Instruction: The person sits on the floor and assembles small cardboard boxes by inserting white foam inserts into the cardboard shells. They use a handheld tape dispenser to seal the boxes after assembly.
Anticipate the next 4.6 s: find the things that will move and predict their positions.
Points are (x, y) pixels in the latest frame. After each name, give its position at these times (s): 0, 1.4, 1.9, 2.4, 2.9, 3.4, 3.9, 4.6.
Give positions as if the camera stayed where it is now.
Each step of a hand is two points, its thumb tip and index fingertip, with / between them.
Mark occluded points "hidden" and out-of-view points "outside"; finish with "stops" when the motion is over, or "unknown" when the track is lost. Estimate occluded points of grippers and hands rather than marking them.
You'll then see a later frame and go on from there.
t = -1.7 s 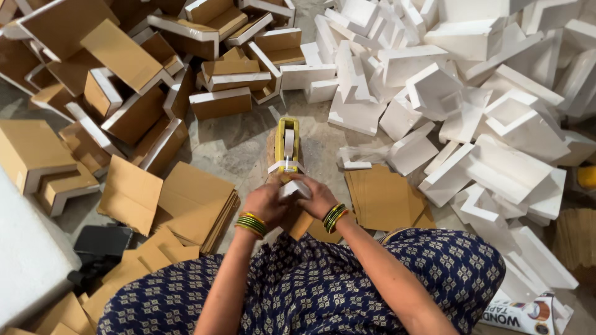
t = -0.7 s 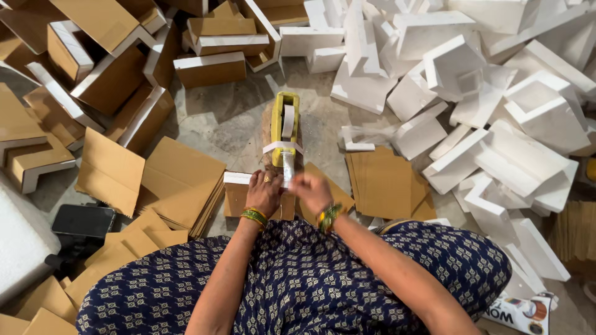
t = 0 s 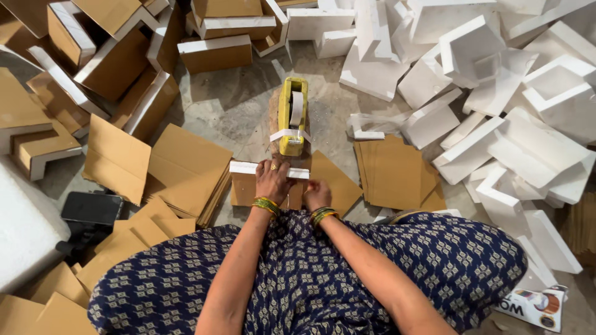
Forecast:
cardboard-covered foam corner piece: (268, 182) (308, 188) (308, 187) (309, 186) (312, 184) (312, 190) (314, 191) (320, 187)
left hand: (295, 184)/(288, 165) (280, 183)/(272, 161) (278, 176)/(278, 159) (279, 177)/(279, 159) (284, 187)/(282, 165) (288, 186)/(284, 170) (292, 181)/(283, 159) (299, 191)/(289, 174)
right hand: (304, 183)/(308, 181) (334, 187)/(334, 173) (321, 172)/(328, 161) (298, 174)/(300, 170) (292, 189)/(289, 186) (294, 163)/(303, 160) (295, 164)/(308, 161) (341, 179)/(335, 161)

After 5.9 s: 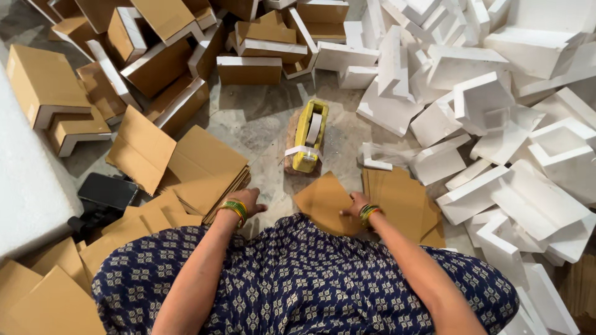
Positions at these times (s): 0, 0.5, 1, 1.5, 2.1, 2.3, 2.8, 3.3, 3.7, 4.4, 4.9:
small creased cardboard sheet: (328, 203) (298, 198) (297, 191) (288, 175) (254, 131) (246, 145) (299, 209) (308, 198) (305, 199) (302, 201) (303, 204)
white L-shaped foam insert: (482, 102) (482, 102) (482, 102) (482, 102) (372, 153) (316, 184) (306, 182) (310, 179) (306, 182) (299, 185) (300, 188)
large creased cardboard sheet: (205, 168) (205, 168) (205, 168) (205, 168) (205, 168) (205, 168) (205, 168) (205, 168) (205, 168) (221, 164) (221, 169)
left hand: (267, 205)/(255, 198) (278, 189)/(281, 191) (273, 193)/(276, 186) (262, 182)/(263, 175) (236, 155)/(231, 148) (227, 164)/(221, 156) (278, 204)/(276, 197) (278, 193)/(268, 178) (272, 189)/(277, 175) (223, 166)/(188, 128) (219, 171)/(191, 142)
right hand: (339, 215)/(347, 199) (306, 227)/(311, 203) (330, 192)/(331, 173) (382, 132)/(380, 128) (359, 184)/(357, 175) (293, 212)/(293, 200) (328, 219)/(328, 200) (332, 195)/(343, 185) (325, 193)/(331, 176) (321, 194)/(320, 182) (325, 197)/(323, 184)

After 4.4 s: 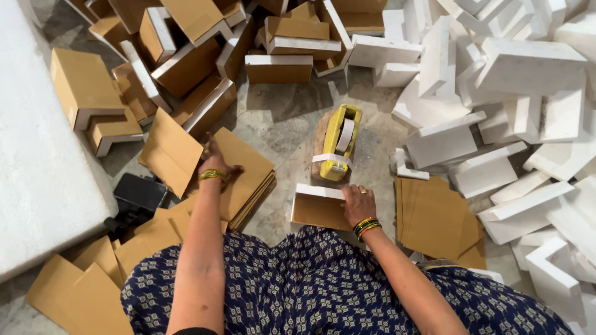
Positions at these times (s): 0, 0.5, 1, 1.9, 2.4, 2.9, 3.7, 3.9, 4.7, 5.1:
small creased cardboard sheet: (322, 211) (323, 214) (326, 206) (293, 210) (285, 243) (314, 212) (344, 204) (347, 203) (340, 214) (345, 211)
white L-shaped foam insert: (319, 193) (320, 196) (325, 189) (291, 189) (278, 222) (311, 186) (343, 172) (346, 171) (337, 184) (343, 181)
large creased cardboard sheet: (237, 172) (236, 179) (229, 190) (271, 213) (278, 226) (264, 220) (296, 226) stops
left hand: (243, 170)/(209, 131) (239, 175)/(212, 145) (240, 181)/(205, 157) (256, 173)/(265, 157) (252, 179)/(262, 170) (249, 198)/(246, 192) (280, 213)/(267, 189) (282, 220)/(262, 188) (283, 199)/(289, 183) (278, 202)/(274, 188)
right hand: (343, 202)/(343, 190) (347, 207)/(346, 193) (354, 206)/(360, 194) (320, 206)/(329, 190) (308, 223)/(311, 209) (342, 214)/(347, 194) (368, 213)/(375, 194) (371, 213)/(378, 193) (364, 223)/(367, 200) (369, 223)/(374, 201)

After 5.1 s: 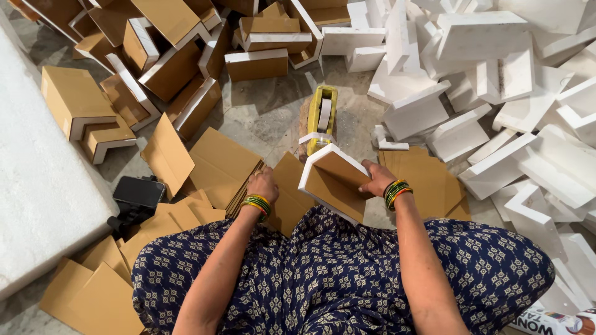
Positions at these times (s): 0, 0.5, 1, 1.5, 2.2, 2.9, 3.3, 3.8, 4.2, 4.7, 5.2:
small creased cardboard sheet: (337, 183) (339, 189) (325, 182) (309, 173) (289, 184) (290, 188) (289, 188) (295, 186) (309, 184) (317, 188) (314, 186)
white L-shaped foam insert: (331, 154) (331, 158) (360, 150) (304, 149) (290, 162) (292, 165) (291, 164) (301, 161) (311, 159) (317, 168) (315, 167)
large creased cardboard sheet: (289, 191) (292, 192) (283, 157) (274, 148) (291, 142) (292, 139) (294, 137) (296, 134) (311, 152) (317, 160) (315, 161)
left hand: (273, 184)/(268, 172) (283, 185)/(279, 176) (237, 150)/(237, 144) (239, 144)/(241, 129) (265, 163)/(258, 129) (274, 173)/(259, 125) (272, 171)/(259, 126) (264, 166)/(253, 125) (277, 167)/(274, 149) (294, 175)/(293, 161) (289, 169)/(291, 160)
right hand: (361, 191)/(363, 171) (361, 194)/(360, 173) (363, 170)/(350, 162) (338, 167)/(340, 149) (322, 175)/(317, 156) (327, 174)/(317, 157) (324, 171)/(318, 155) (342, 169)/(352, 127) (351, 176)/(353, 153) (342, 177)/(345, 163) (342, 175)/(342, 164)

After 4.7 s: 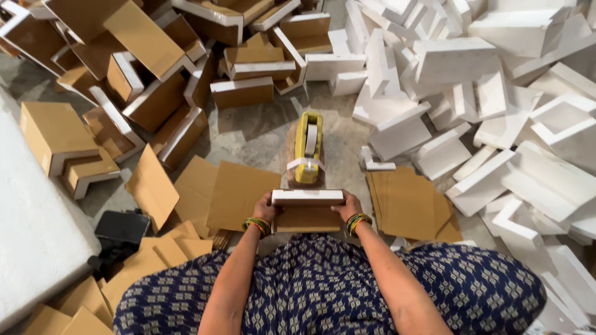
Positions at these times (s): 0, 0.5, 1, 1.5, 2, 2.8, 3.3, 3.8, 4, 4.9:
small creased cardboard sheet: (307, 218) (304, 215) (304, 220) (301, 218) (297, 221) (296, 222) (283, 218) (284, 224) (283, 223) (286, 229)
white L-shaped foam insert: (307, 197) (305, 196) (304, 201) (300, 200) (295, 202) (296, 203) (285, 199) (284, 205) stops
large creased cardboard sheet: (307, 190) (305, 191) (305, 195) (300, 194) (295, 196) (296, 196) (286, 194) (284, 199) stops
left hand: (284, 205)/(283, 191) (279, 199)/(281, 190) (282, 195)/(279, 193) (276, 188)/(274, 190) (269, 190)/(268, 196) (273, 190)/(269, 195) (306, 203)/(305, 192) (305, 206)/(302, 196) (304, 206)/(302, 195) (311, 216)/(302, 198)
right hand: (332, 206)/(334, 192) (332, 204)/(331, 192) (333, 209)/(332, 193) (326, 215)/(330, 188) (322, 215)/(325, 188) (323, 208)/(322, 195) (315, 201)/(316, 189) (315, 175)/(318, 173) (312, 226)/(313, 221) (322, 210)/(327, 200)

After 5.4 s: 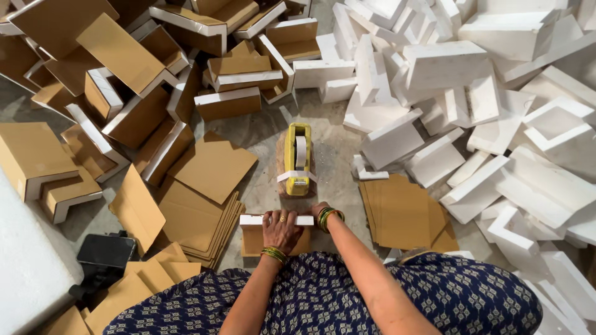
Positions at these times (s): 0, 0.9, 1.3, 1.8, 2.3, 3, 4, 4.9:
small creased cardboard sheet: (275, 240) (310, 237) (312, 245) (316, 241) (317, 241) (315, 244) (304, 232) (274, 239)
white L-shaped foam insert: (277, 221) (310, 216) (314, 226) (319, 223) (317, 221) (319, 225) (316, 219) (275, 217)
large creased cardboard sheet: (277, 215) (310, 210) (314, 220) (319, 217) (317, 214) (319, 220) (323, 215) (275, 212)
left hand: (301, 226)/(293, 212) (286, 225)/(283, 211) (287, 229)/(286, 216) (287, 225)/(287, 212) (285, 227)/(287, 213) (289, 231)/(286, 220) (303, 217)/(303, 201) (296, 220)/(297, 210)
right hand: (302, 207)/(305, 210) (339, 227)/(340, 217) (306, 177)/(307, 177) (294, 252)/(294, 246) (288, 238)/(292, 243) (294, 210)/(302, 210) (314, 194)/(311, 193) (306, 176)/(307, 175)

